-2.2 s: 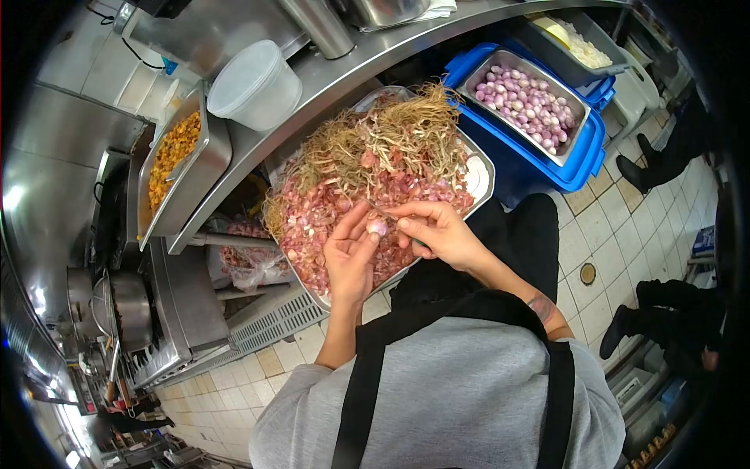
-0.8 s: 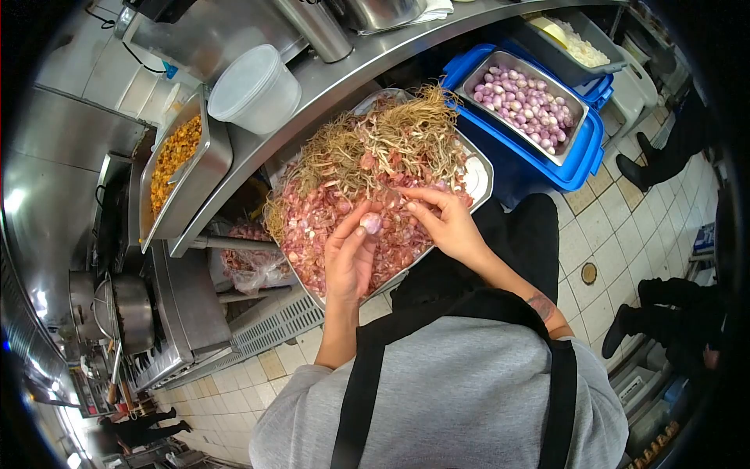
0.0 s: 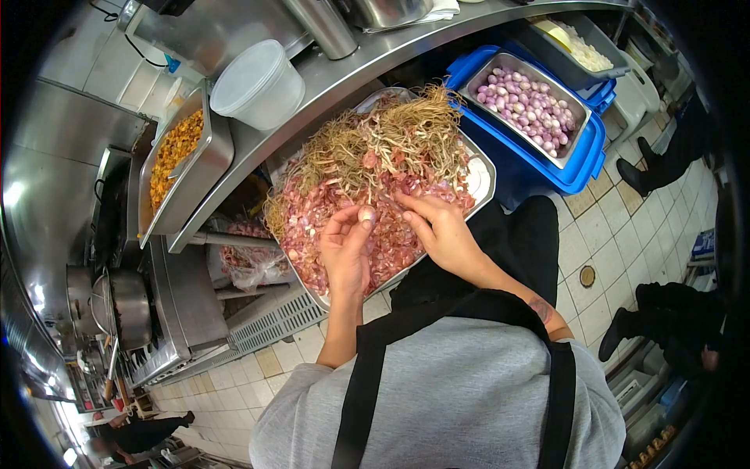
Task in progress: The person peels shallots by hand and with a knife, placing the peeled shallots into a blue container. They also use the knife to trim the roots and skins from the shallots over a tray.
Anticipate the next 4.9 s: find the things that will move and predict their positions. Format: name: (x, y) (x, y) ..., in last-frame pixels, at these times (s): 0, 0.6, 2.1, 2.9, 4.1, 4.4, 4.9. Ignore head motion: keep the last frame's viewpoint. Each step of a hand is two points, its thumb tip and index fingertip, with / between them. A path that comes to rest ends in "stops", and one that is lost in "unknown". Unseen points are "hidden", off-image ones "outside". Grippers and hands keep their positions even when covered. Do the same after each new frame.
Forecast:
green-handled paring knife: (397, 206) (384, 224) (401, 215) (405, 210) (397, 229) stops
left hand: (367, 220)/(358, 207) (374, 225)/(363, 213) (378, 227)/(362, 208) (378, 229)/(367, 204) (375, 232)/(360, 211) (381, 237)/(368, 216) (374, 234)/(361, 210)
right hand: (411, 217)/(401, 198) (399, 234)/(386, 214) (404, 227)/(391, 204) (412, 218)/(399, 198) (402, 240)/(386, 216) (404, 232)/(391, 212) (403, 241)/(387, 216)

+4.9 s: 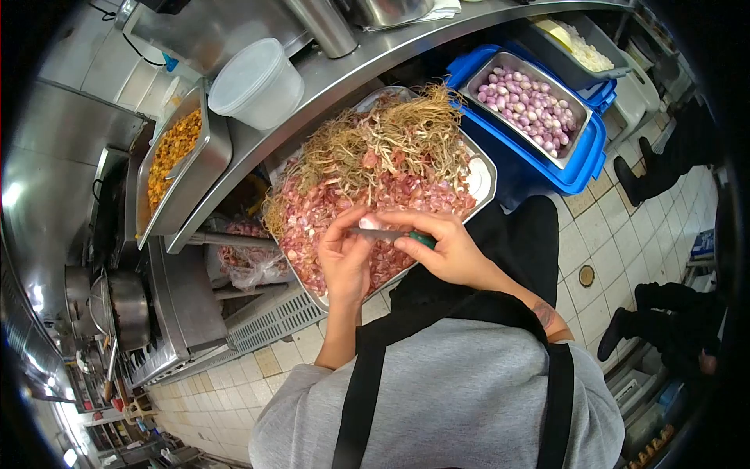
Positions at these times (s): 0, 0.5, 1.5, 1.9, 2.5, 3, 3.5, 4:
small purple shallot: (369, 223) (371, 228) (382, 234) (377, 227) (377, 234) (377, 228) (384, 232) (377, 228)
green-handled paring knife: (394, 234) (395, 237) (410, 221) (402, 232) (400, 229) (398, 238) (407, 213) (397, 237)
left hand: (371, 235)/(359, 211) (374, 238)/(361, 217) (384, 248)/(372, 217) (378, 242)/(368, 211) (382, 248)/(368, 223) (383, 244)/(367, 217) (387, 246)/(374, 219) (381, 247)/(363, 215)
right hand: (401, 243)/(385, 218) (402, 246)/(387, 224) (415, 221)/(396, 207) (407, 239)/(393, 218) (407, 240)/(390, 226) (403, 245)/(386, 221) (417, 220)/(401, 204) (403, 241)/(387, 215)

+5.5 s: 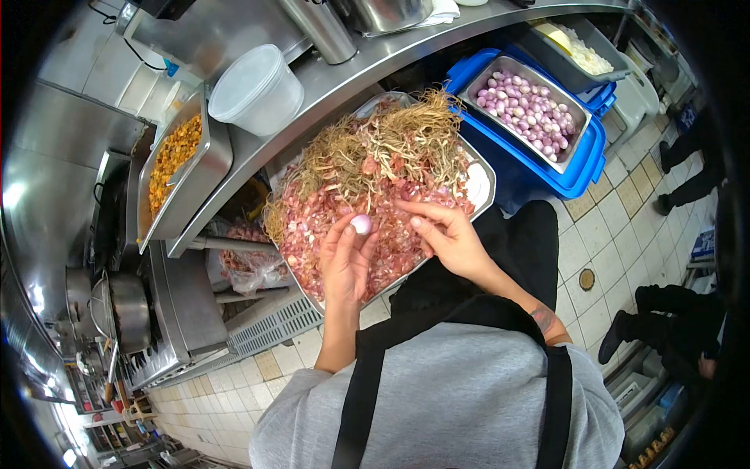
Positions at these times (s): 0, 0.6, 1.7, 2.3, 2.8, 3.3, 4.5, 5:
small purple shallot: (361, 224) (505, 139) hidden hidden hidden hidden hidden hidden
green-handled paring knife: (410, 213) hidden (433, 196) (423, 196) (428, 197) (428, 200) (434, 195) (422, 206)
left hand: (350, 228)/(352, 214) (500, 133)/(497, 125) (361, 194)/(361, 188) (361, 193)/(363, 186) (397, 196)/(394, 184) (372, 196)/(364, 185) (407, 180)/(402, 178) (377, 218)/(374, 198)
right hand: (413, 223)/(400, 206) (434, 228)/(422, 220) (443, 205)/(433, 187) (435, 206)/(427, 191) (440, 207)/(434, 192) (441, 210)/(433, 196) (445, 209)/(436, 195) (433, 216)/(425, 200)

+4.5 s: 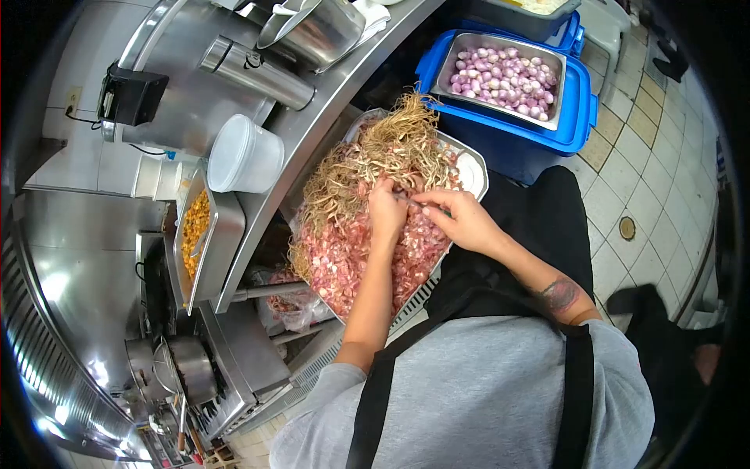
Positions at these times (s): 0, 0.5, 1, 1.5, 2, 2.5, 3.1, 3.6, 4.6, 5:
small pale shallot: hidden (374, 236) (369, 233) (368, 235) (370, 237) (362, 232) (366, 245) (368, 254) (375, 239) (371, 244)
green-handled paring knife: (416, 202) (409, 215) (400, 228) (381, 228) (384, 229) (386, 224) (384, 242) (379, 250) (391, 233) (392, 235)
left hand: (400, 192)/(395, 192) (383, 235)/(374, 218) (375, 232)/(366, 226) (372, 237)/(363, 228) (373, 246)/(363, 230) (355, 241)/(354, 219) (363, 243)/(357, 234) (372, 256)/(354, 251) (383, 246)/(369, 223) (376, 252)/(360, 234)
right hand: (430, 212)/(419, 201) (422, 221)/(412, 209) (405, 236)/(396, 231) (383, 235)/(375, 226) (386, 228)/(380, 227) (393, 233)/(381, 220) (390, 248)/(373, 227) (385, 257)/(370, 243) (392, 237)/(380, 231) (399, 240)/(385, 220)

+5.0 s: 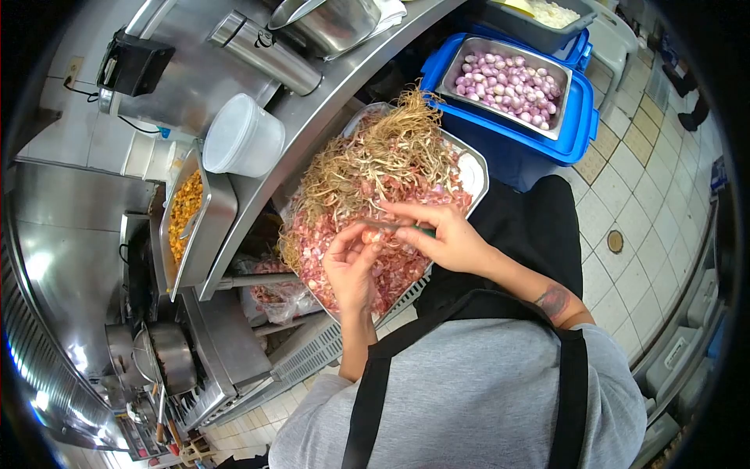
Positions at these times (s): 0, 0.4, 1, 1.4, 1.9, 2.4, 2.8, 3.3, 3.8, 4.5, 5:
green-handled paring knife: (396, 227) (386, 244) (395, 224) (386, 243) (400, 216) (394, 223) (390, 238) (388, 235) (406, 210) (389, 234) (395, 221)
right hand: (404, 233)/(390, 212) (401, 251)/(382, 235) (403, 231)/(389, 211) (399, 248)/(381, 232) (404, 221)/(391, 207) (401, 232)/(380, 217) (397, 245)/(380, 224) (399, 241)/(381, 226) (410, 218)/(399, 193) (396, 242)/(381, 220) (401, 228)/(385, 213)

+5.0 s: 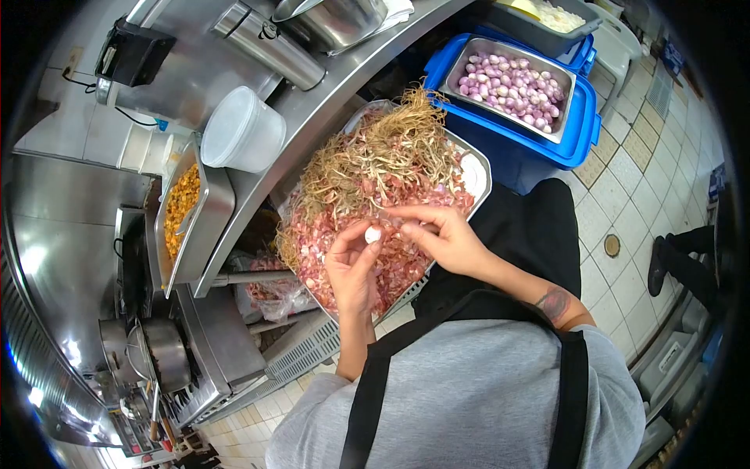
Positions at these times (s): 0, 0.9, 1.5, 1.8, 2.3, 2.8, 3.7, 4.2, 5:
small pale shallot: (374, 234) (377, 251) (382, 249) (381, 244) (368, 242) (375, 250) (370, 247) (385, 251) (377, 234)
green-handled paring knife: (400, 222) (394, 246) (401, 241) (408, 219) (395, 251) (391, 248) (394, 253) (403, 239) (393, 241)
left hand: (379, 245)/(365, 227) (380, 257)/(368, 241) (386, 259)/(374, 240) (386, 256)/(371, 235) (375, 255)/(354, 234) (385, 259)/(365, 243) (373, 259)/(360, 240) (387, 262)/(374, 242) (380, 244)/(362, 229)
right hand: (406, 229)/(390, 212) (408, 257)/(389, 240) (410, 245)/(393, 240) (415, 225)/(401, 211) (405, 257)/(387, 234) (403, 256)/(389, 239) (406, 260)/(386, 241) (411, 244)/(391, 234) (406, 250)/(391, 225)

